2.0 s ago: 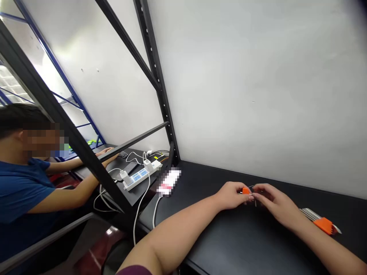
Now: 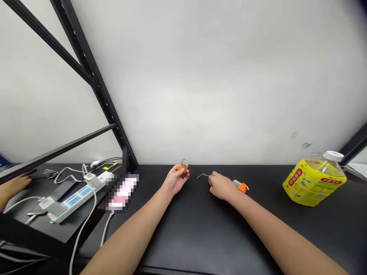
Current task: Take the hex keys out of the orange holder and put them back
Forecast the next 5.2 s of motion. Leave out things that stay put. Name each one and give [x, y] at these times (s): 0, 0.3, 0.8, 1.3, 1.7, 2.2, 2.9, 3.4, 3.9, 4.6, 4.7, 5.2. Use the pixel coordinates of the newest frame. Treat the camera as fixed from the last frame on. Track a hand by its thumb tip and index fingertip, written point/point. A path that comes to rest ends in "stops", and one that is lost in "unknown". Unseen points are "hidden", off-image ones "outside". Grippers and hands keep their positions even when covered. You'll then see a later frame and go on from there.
orange hex key holder: [180, 168] [188, 172] [197, 178] [198, 179] [198, 179] [199, 180] [197, 177] [195, 175] [199, 178] [199, 178] [199, 179] [190, 173]
silver hex key: hidden [212, 185] [204, 178] [204, 180] [203, 180] [204, 181] [204, 177] [202, 175] [202, 178] hidden hidden hidden
left hand: [187, 170]/[183, 169] [195, 178]/[191, 174] [202, 184]/[198, 180] [203, 184]/[200, 181] [203, 185]/[200, 182] [203, 185]/[201, 182] [202, 182]/[200, 178] [200, 180]/[198, 178] [201, 182]/[201, 180] [199, 182]/[202, 184] [198, 183]/[202, 183] [192, 175]/[194, 173]
right hand: [216, 187]/[212, 187] [218, 188]/[217, 190] [208, 178]/[209, 179] [206, 182]/[207, 185] [206, 181]/[207, 185] [206, 181]/[207, 185] [205, 174]/[207, 176] [204, 175]/[206, 177] [201, 179]/[201, 180] [199, 181]/[203, 183] [200, 182]/[202, 184] [213, 178]/[211, 176]

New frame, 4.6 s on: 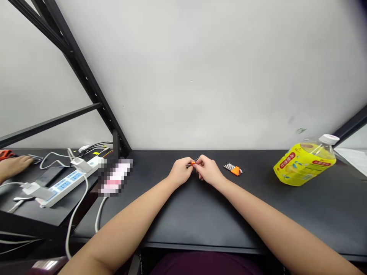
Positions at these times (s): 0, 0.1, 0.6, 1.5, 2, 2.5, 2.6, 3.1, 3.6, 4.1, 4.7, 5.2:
orange hex key holder: [193, 163] [193, 163] [184, 157] [189, 162] [190, 163] [189, 162] [188, 163] [190, 162] [190, 163] [191, 162] [192, 165] [186, 158]
left hand: [193, 166]/[196, 168] [192, 167]/[196, 167] [186, 160]/[188, 158] [193, 166]/[194, 164] [194, 167]/[196, 165] [192, 168]/[194, 165] [192, 167]/[194, 165] [195, 168]/[196, 165] [194, 169]/[196, 166] [194, 165]/[196, 165] [196, 169]/[197, 169] [191, 161]/[190, 159]
right hand: [193, 165]/[197, 167] [194, 166]/[196, 168] [207, 162]/[204, 161] [197, 167]/[197, 167] [196, 165]/[196, 167] [196, 162]/[196, 165] [195, 162]/[196, 164] [198, 160]/[198, 163] [196, 159]/[198, 164] [197, 157]/[198, 161] [192, 164]/[197, 166] [200, 164]/[196, 157]

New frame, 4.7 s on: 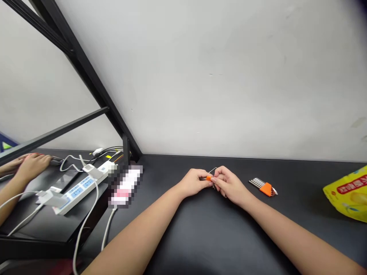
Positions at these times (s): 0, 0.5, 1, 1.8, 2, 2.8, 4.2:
orange hex key holder: [209, 178] [202, 169] [199, 171] [206, 174] [209, 175] [210, 177] [211, 178]
small silver hex key: [214, 169] [214, 169] [223, 179] [215, 173] [216, 176] [215, 177] [214, 180]
left hand: [214, 184]/[216, 184] [209, 174]/[207, 170] [210, 175]/[204, 172] [211, 177]/[212, 176] [213, 179]/[212, 173] [214, 180]/[214, 182] [212, 179]/[215, 180]
right hand: [209, 178]/[215, 179] [218, 175]/[213, 166] [227, 183]/[228, 184] [219, 174]/[219, 178] [218, 175]/[219, 180] [219, 176]/[220, 181] [219, 186]/[220, 189]

